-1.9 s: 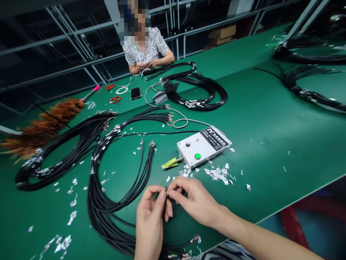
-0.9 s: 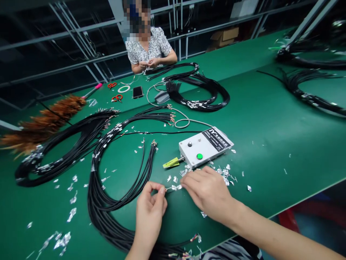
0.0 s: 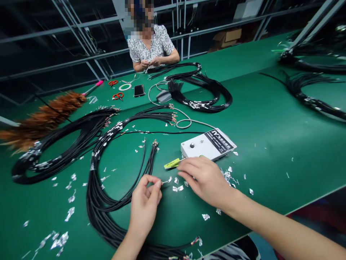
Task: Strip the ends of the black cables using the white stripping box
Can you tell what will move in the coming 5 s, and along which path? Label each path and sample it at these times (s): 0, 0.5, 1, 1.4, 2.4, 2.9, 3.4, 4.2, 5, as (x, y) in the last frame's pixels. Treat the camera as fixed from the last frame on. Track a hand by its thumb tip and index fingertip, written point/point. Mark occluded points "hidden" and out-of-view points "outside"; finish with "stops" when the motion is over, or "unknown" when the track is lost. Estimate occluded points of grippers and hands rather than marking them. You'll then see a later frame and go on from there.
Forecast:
black cable with stripped end: (163, 183) (162, 170) (164, 169) (164, 168) (155, 175) (140, 157) stops
black cable with stripped end: hidden hidden hidden hidden hidden hidden (194, 245) (186, 241) (185, 205)
left hand: (165, 179)/(160, 185) (165, 166)/(160, 172) (166, 165)/(162, 169) (167, 164)/(162, 170) (159, 176)/(153, 171) (124, 147)/(113, 137) (138, 242)/(146, 249) (156, 254)/(166, 253) (187, 205)/(185, 210)
right hand: (179, 172)/(176, 174) (178, 162)/(177, 166) (177, 163)/(177, 167) (176, 165)/(175, 165) (202, 188)/(193, 188) (201, 198)/(193, 199) (197, 242)/(197, 251) (193, 235)/(193, 242) (187, 195)/(185, 197)

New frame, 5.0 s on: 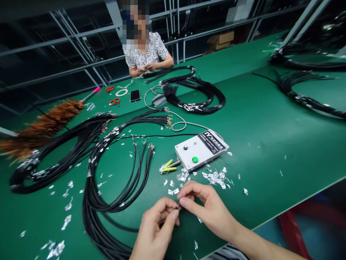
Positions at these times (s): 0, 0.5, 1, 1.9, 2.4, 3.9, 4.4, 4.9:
black cable with stripped end: (178, 207) (167, 200) (164, 199) (169, 200) (167, 204) (167, 201) (166, 200) (162, 198)
left hand: (179, 208)/(179, 213) (168, 199)/(172, 208) (166, 196)/(170, 206) (168, 200)/(166, 200) (177, 202)/(173, 193) (176, 202)/(171, 196) (166, 201)/(165, 201) (162, 192)/(161, 197)
right hand: (179, 197)/(178, 200) (175, 195)/(167, 187) (174, 198)/(169, 188) (166, 200)/(172, 202) (166, 199)/(170, 203) (166, 200)/(170, 203) (170, 199)/(170, 205) (164, 199)/(166, 194)

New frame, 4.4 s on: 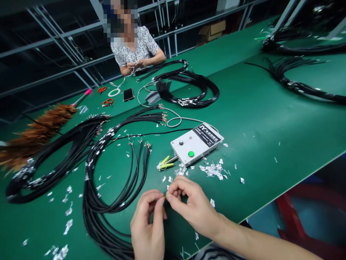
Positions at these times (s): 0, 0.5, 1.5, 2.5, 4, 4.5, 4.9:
black cable with stripped end: (164, 196) (161, 195) (154, 172) (151, 173) hidden hidden hidden
black cable with stripped end: hidden hidden hidden hidden (169, 209) (160, 187) (164, 190)
left hand: (164, 197)/(163, 197) (160, 188)/(159, 194) (156, 166)/(155, 170) (154, 169)/(151, 174) (164, 212)/(166, 208) (162, 187)/(166, 193) (164, 191)/(167, 197)
right hand: (168, 195)/(169, 200) (162, 196)/(164, 190) (169, 159)/(171, 164) (197, 160)/(194, 165) (182, 189)/(174, 193) (169, 201)/(170, 207) (163, 185)/(167, 187)

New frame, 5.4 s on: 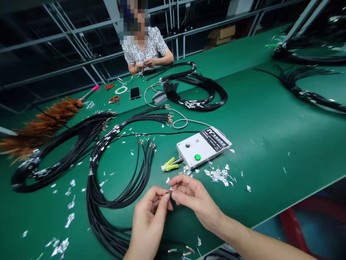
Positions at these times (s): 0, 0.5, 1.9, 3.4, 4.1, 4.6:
black cable with stripped end: (169, 192) (169, 195) (179, 212) (169, 200) (168, 199) (165, 195)
left hand: (168, 193)/(171, 200) (171, 196)/(170, 198) (177, 206)/(179, 215) (167, 193)/(168, 199) (167, 191)/(167, 196) (168, 190)/(164, 192)
right hand: (169, 194)/(169, 186) (170, 193)/(173, 196) (181, 211)/(183, 215) (169, 198)/(174, 206) (170, 192)/(173, 201) (164, 197)/(164, 198)

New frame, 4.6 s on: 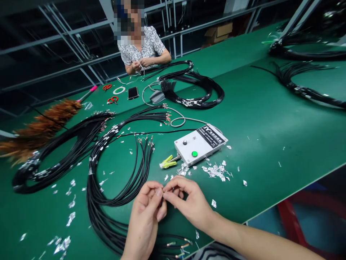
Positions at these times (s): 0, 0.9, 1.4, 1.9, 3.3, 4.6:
black cable with stripped end: (163, 191) (162, 194) (166, 191) (167, 190) (163, 189) (159, 167)
left hand: (165, 185)/(162, 189) (166, 195)/(161, 189) (168, 186)/(166, 191) (167, 187)/(164, 187) (164, 185)/(163, 193) (161, 165)/(157, 169)
right hand: (162, 193)/(162, 194) (160, 193)/(164, 196) (163, 192)/(168, 195) (171, 191)/(170, 197) (171, 183)/(173, 184) (171, 159)/(171, 162)

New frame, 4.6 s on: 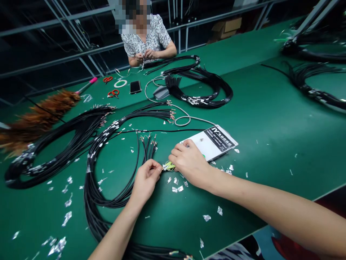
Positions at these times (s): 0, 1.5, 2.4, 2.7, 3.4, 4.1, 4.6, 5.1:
black cable with stripped end: (162, 169) (143, 161) hidden hidden hidden hidden hidden hidden
black cable with stripped end: hidden hidden (161, 209) (170, 200) (169, 201) (167, 199) (169, 196) (168, 196)
left hand: (165, 167)/(160, 171) (146, 178)/(142, 179) (161, 210)/(161, 214) (171, 201)/(171, 202) (171, 202)/(168, 205) (168, 202)/(167, 200) (169, 193)/(169, 196) (169, 193)/(167, 200)
right hand: (175, 160)/(175, 163) (197, 218)/(191, 222) (178, 247)/(162, 241) (178, 206)/(174, 209) (168, 195)/(173, 194) (165, 198)/(169, 199) (173, 194)/(173, 201) (169, 198)/(173, 194)

